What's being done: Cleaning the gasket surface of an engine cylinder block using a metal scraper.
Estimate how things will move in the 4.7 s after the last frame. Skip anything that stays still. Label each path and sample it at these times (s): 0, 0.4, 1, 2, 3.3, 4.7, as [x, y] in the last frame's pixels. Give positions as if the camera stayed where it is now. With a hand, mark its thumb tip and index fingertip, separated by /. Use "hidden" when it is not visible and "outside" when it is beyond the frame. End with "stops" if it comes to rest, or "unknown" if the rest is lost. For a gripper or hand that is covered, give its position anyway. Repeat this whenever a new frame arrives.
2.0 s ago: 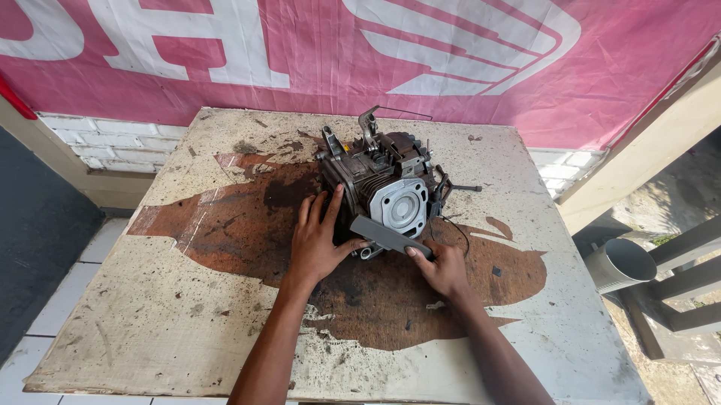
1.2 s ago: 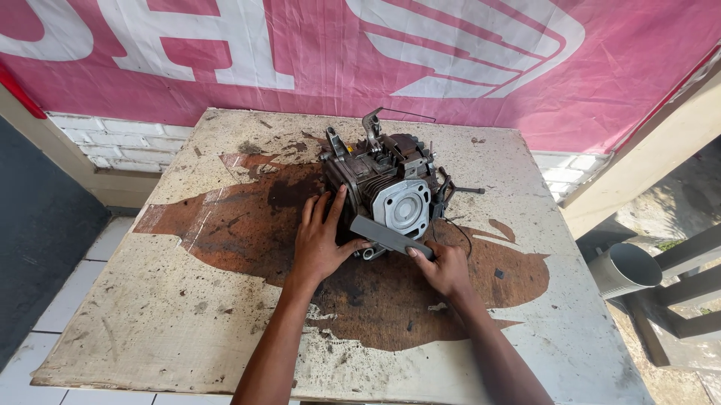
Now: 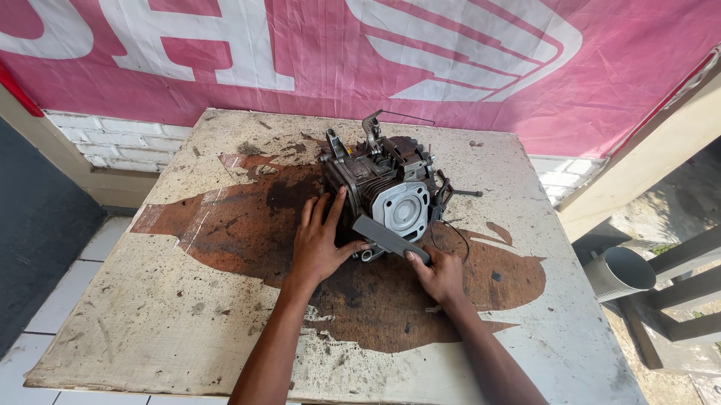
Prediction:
flat dark gray scraper bar: [391, 239] [387, 244] [380, 236] [387, 243] [369, 245] [364, 268]
right hand: [407, 254]/[422, 269] [405, 255]/[420, 271] [398, 251]/[410, 268] [404, 256]/[421, 270] [394, 258]/[411, 270] [389, 273]/[413, 272]

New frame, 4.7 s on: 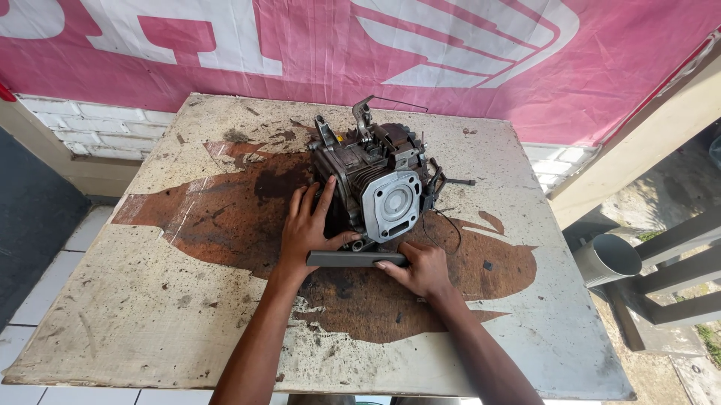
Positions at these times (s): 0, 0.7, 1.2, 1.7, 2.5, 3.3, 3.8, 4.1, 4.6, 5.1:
flat dark gray scraper bar: [356, 259] [374, 239] [362, 247] [378, 239] [382, 238] [384, 235] [374, 233] [381, 234] [372, 235] [378, 234]
left hand: [360, 232]/[331, 179] [339, 236]/[333, 180] [351, 235]/[333, 180] [344, 232]/[328, 180] [345, 234]/[325, 178] [355, 231]/[329, 178] stops
right hand: [381, 263]/[405, 262] [394, 250]/[414, 254] [385, 254]/[405, 257] [396, 249]/[414, 256] [401, 246]/[419, 257] [402, 245]/[420, 256] [395, 246]/[413, 256] [399, 245]/[417, 256] [393, 243]/[407, 258] [398, 244]/[414, 254]

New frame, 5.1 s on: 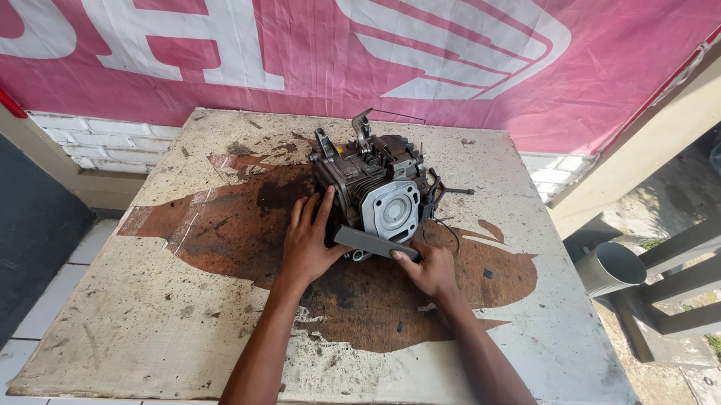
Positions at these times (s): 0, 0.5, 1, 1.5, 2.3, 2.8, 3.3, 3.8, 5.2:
flat dark gray scraper bar: [377, 244] [382, 250] [378, 246] [368, 251] [379, 246] [377, 247] [364, 252] [353, 259] [363, 243]
left hand: [357, 241]/[330, 189] [345, 244]/[332, 190] [344, 244]/[331, 192] [341, 245]/[331, 190] [346, 243]/[331, 190] [341, 244]/[332, 190] [352, 240]/[333, 189] stops
right hand: [397, 255]/[413, 264] [399, 257]/[418, 264] [396, 256]/[417, 262] [391, 258]/[413, 263] [398, 257]/[416, 261] [394, 258]/[415, 260] [386, 259]/[406, 260] [377, 266]/[401, 264] [387, 257]/[404, 267]

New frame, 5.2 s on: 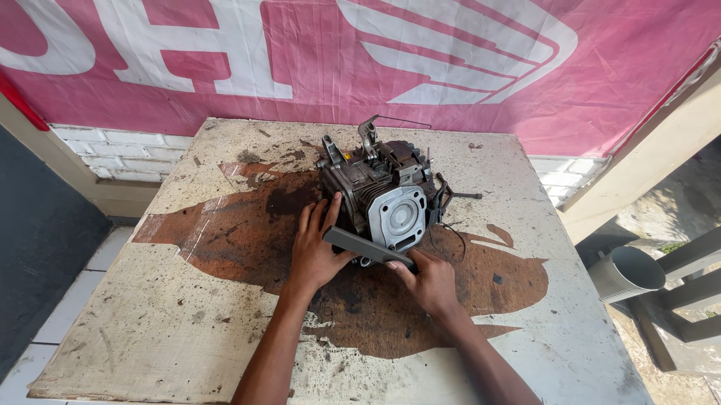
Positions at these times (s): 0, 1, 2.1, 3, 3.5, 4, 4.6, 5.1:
flat dark gray scraper bar: [368, 249] [379, 247] [375, 242] [382, 244] [384, 247] [380, 243] [379, 244] [363, 265]

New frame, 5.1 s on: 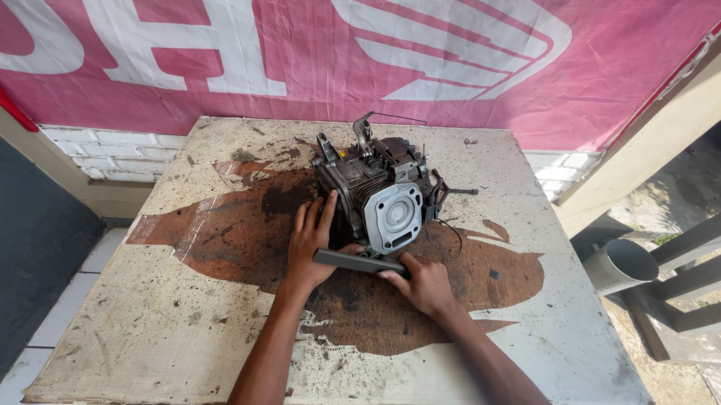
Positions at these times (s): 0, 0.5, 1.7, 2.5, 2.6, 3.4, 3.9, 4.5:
flat dark gray scraper bar: [360, 263] [377, 251] [368, 246] [371, 244] [370, 244] [372, 245] [372, 242] [367, 247]
right hand: [385, 272]/[402, 270] [395, 261]/[406, 254] [385, 265]/[400, 261] [388, 263]/[403, 268] [386, 263]/[401, 268] [388, 267]/[406, 269] [387, 262]/[405, 264] [384, 263]/[400, 266]

